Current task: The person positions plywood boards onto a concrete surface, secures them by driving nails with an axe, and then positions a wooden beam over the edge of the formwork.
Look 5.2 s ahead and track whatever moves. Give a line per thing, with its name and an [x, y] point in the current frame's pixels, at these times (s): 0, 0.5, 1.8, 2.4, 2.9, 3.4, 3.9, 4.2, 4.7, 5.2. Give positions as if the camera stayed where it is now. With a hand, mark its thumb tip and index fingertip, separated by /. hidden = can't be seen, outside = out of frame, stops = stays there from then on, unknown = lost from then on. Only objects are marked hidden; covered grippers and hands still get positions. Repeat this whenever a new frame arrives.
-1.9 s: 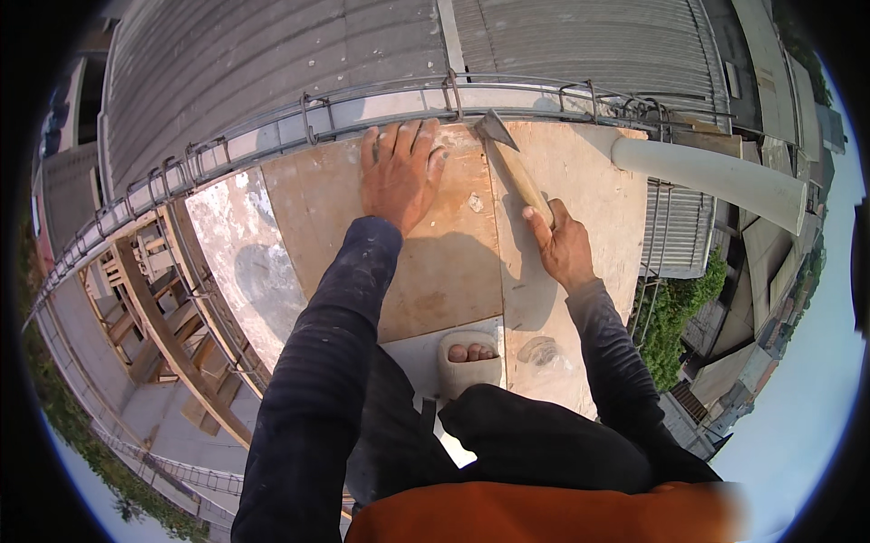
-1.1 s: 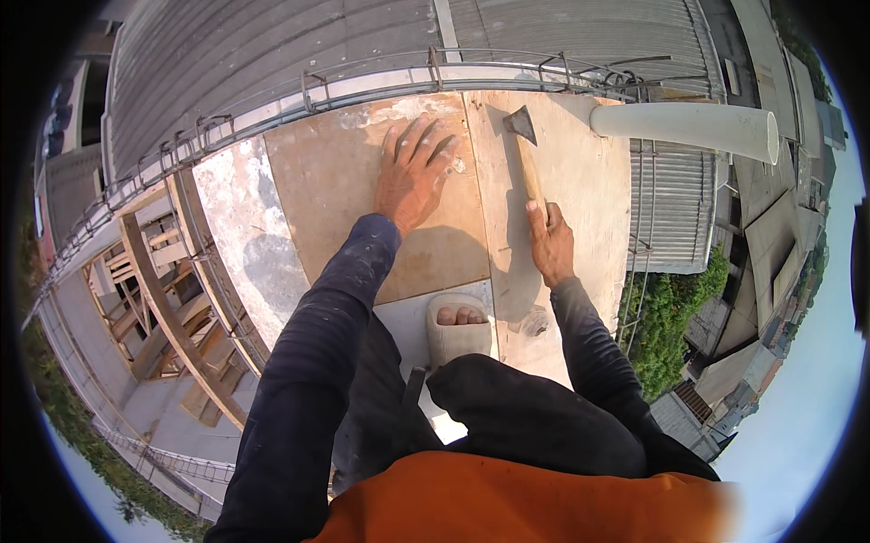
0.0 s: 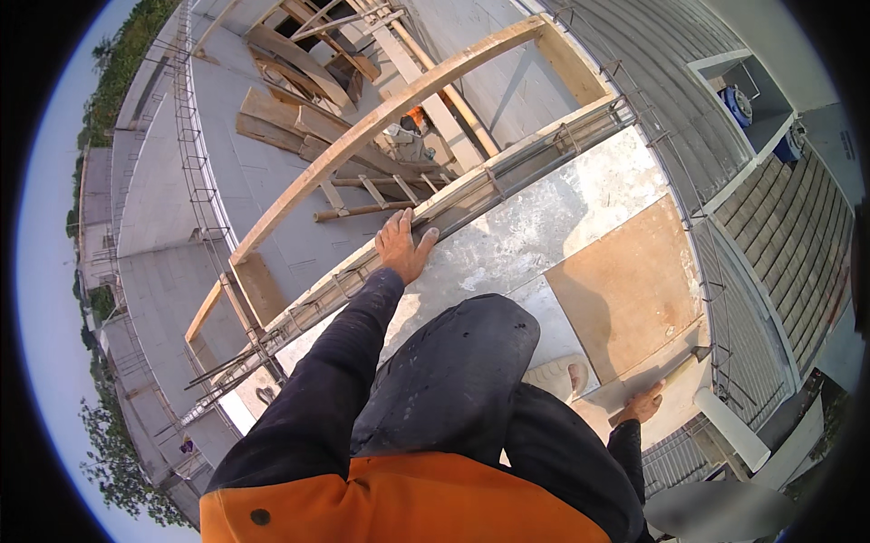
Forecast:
axe with wooden handle: [676, 373] [595, 305] hidden hidden hidden [484, 305] [484, 305] hidden hidden hidden
short metal rod: hidden hidden [246, 397] [246, 397] [246, 397] [315, 392] [309, 387] [312, 386] stops
left hand: [435, 235]/[407, 208] [446, 250]/[418, 207] [408, 266]/[394, 232] [302, 309]/[294, 297] [325, 369]/[323, 371] [368, 418]/[363, 418] [335, 397]/[329, 399] [334, 349]/[333, 346] [327, 404]/[338, 410] [320, 297]/[306, 275]
right hand: [661, 377]/[647, 384] [608, 342]/[629, 343] [428, 257]/[408, 220] [417, 228]/[429, 205] [411, 232]/[425, 208] [404, 238]/[421, 212] [402, 246]/[420, 213] [399, 245]/[414, 218] [399, 246]/[410, 221] [403, 239]/[413, 213]

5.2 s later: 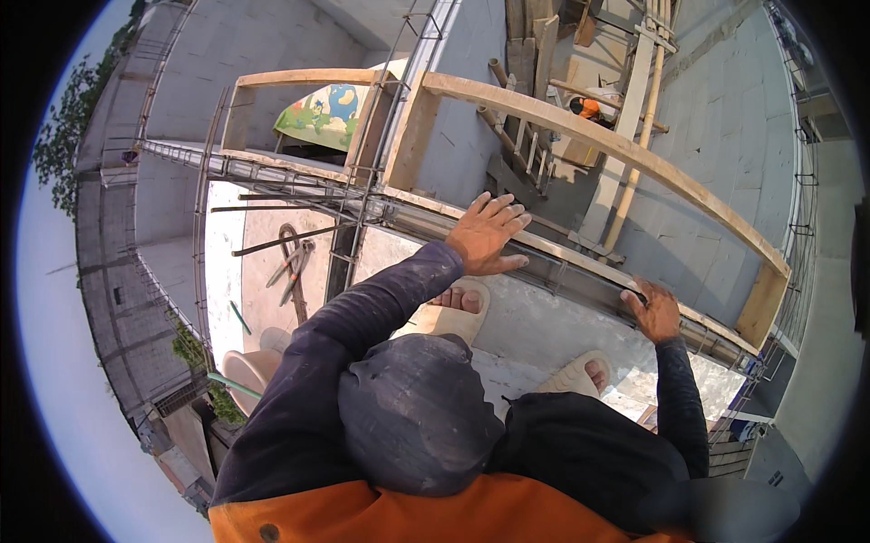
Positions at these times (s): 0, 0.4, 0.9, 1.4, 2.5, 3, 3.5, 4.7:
left hand: [520, 253]/[528, 217] [510, 249]/[517, 237] [503, 248]/[510, 237] [490, 249]/[507, 228] [491, 249]/[508, 233] [489, 254]/[507, 227] [467, 255]/[469, 216] [436, 254]/[449, 217]
right hand: [624, 295]/[638, 278] [631, 303]/[645, 287] [621, 288]/[639, 280] [614, 286]/[624, 278] [609, 288]/[621, 286] [610, 287]/[624, 285] stops

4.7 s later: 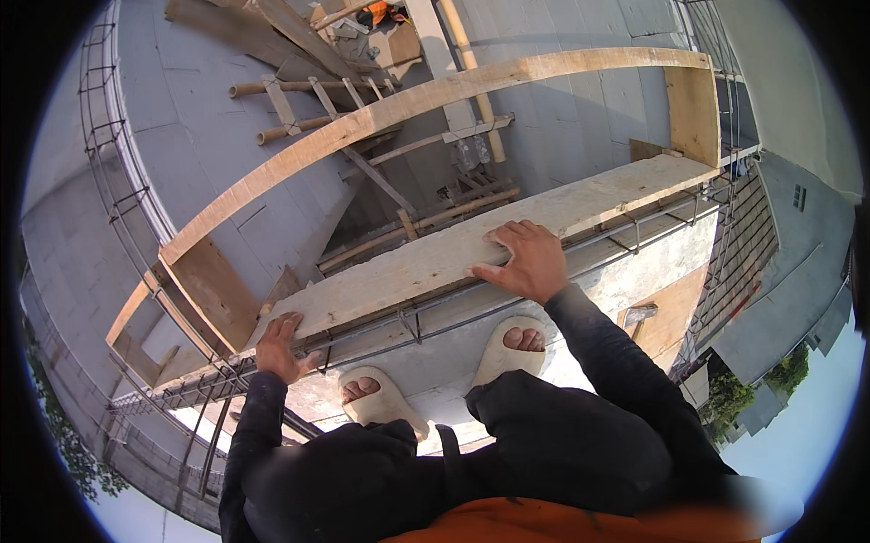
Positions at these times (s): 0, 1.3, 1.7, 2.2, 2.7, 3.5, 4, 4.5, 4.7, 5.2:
left hand: [317, 356]/[298, 317] [334, 348]/[308, 314] [335, 349]/[309, 315] [335, 348]/[309, 315] [332, 346]/[306, 313] [328, 340]/[302, 309] stops
right hand: [475, 269]/[493, 239] [491, 263]/[510, 239] [490, 264]/[511, 241] [490, 264]/[511, 240] [487, 262]/[510, 238] [477, 263]/[502, 239] stops

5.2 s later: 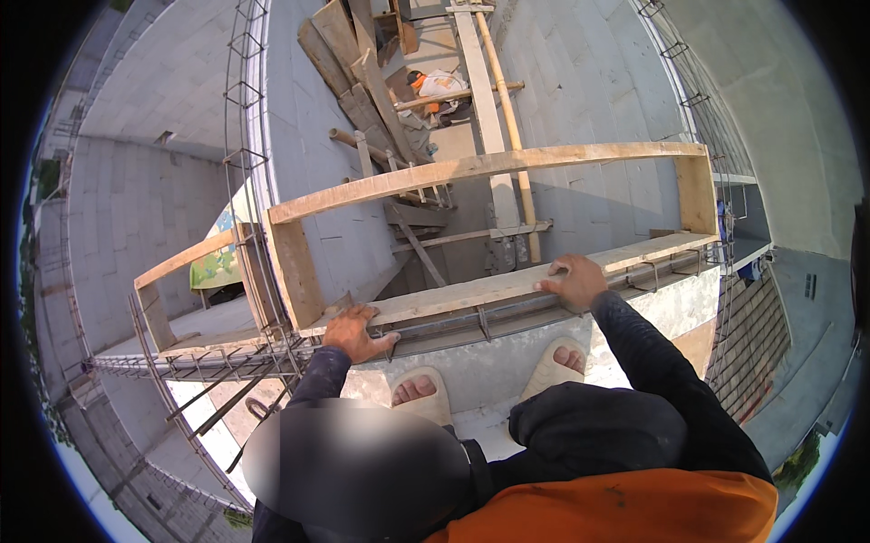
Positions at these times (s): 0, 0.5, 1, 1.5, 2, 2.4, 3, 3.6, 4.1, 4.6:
left hand: [394, 339]/[372, 311] [387, 316]/[372, 301] stops
right hand: [538, 287]/[557, 274] [559, 269]/[577, 258] [580, 264]/[591, 259] stops

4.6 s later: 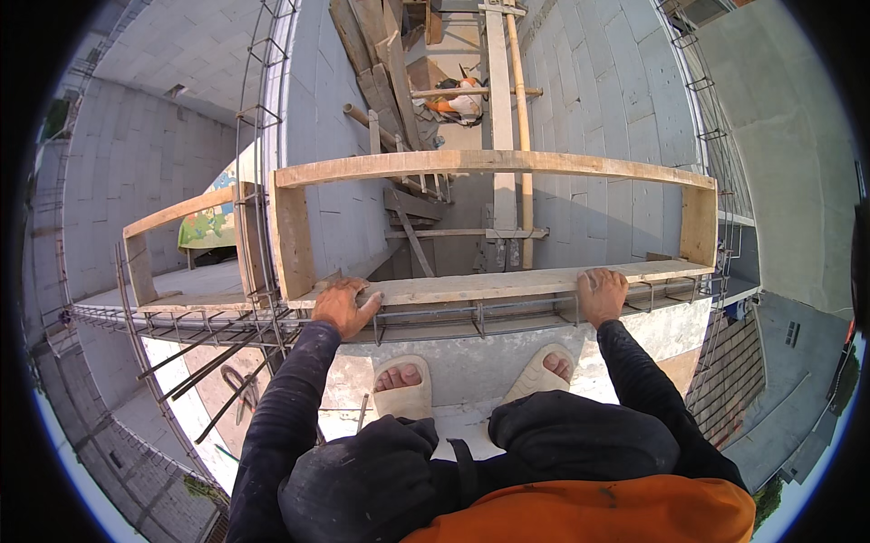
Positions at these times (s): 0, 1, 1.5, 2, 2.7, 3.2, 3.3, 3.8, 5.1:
left hand: [378, 299]/[363, 285] [378, 298]/[361, 285] [377, 299]/[362, 285] [379, 298]/[362, 285] [403, 311]/[385, 281] [403, 310]/[392, 281] [402, 310]/[391, 282] [404, 316]/[387, 284] [376, 296]/[364, 287]
right hand: [582, 275]/[590, 273] [582, 276]/[590, 273] [583, 278]/[590, 273] [584, 275]/[589, 271] [578, 276]/[586, 268] [554, 268]/[571, 268] [560, 267]/[576, 269] [575, 267]/[586, 266] [567, 270]/[574, 271]

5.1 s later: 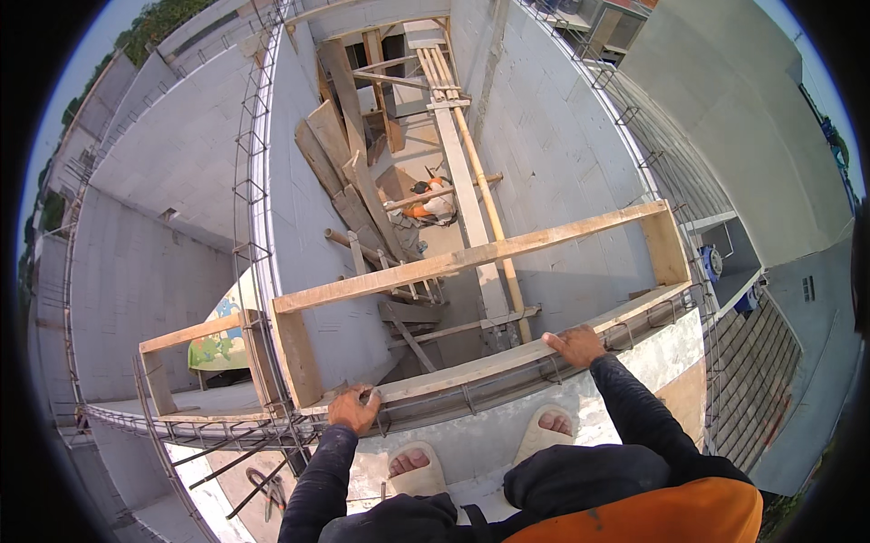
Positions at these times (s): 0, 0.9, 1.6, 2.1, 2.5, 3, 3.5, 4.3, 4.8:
left hand: [378, 395]/[367, 389] [391, 416]/[377, 389] [393, 416]/[377, 387] [393, 423]/[378, 393] [389, 426]/[376, 395] [388, 429]/[377, 396] [390, 431]/[380, 398] [389, 431]/[380, 397] [384, 425]/[375, 395]
right hand: [544, 336]/[556, 335] [546, 332]/[559, 331] [549, 329]/[563, 334] [551, 335]/[568, 339] [552, 335]/[565, 337] [553, 338]/[568, 341] [557, 339]/[571, 341] [558, 338]/[569, 340] [555, 330]/[563, 315]

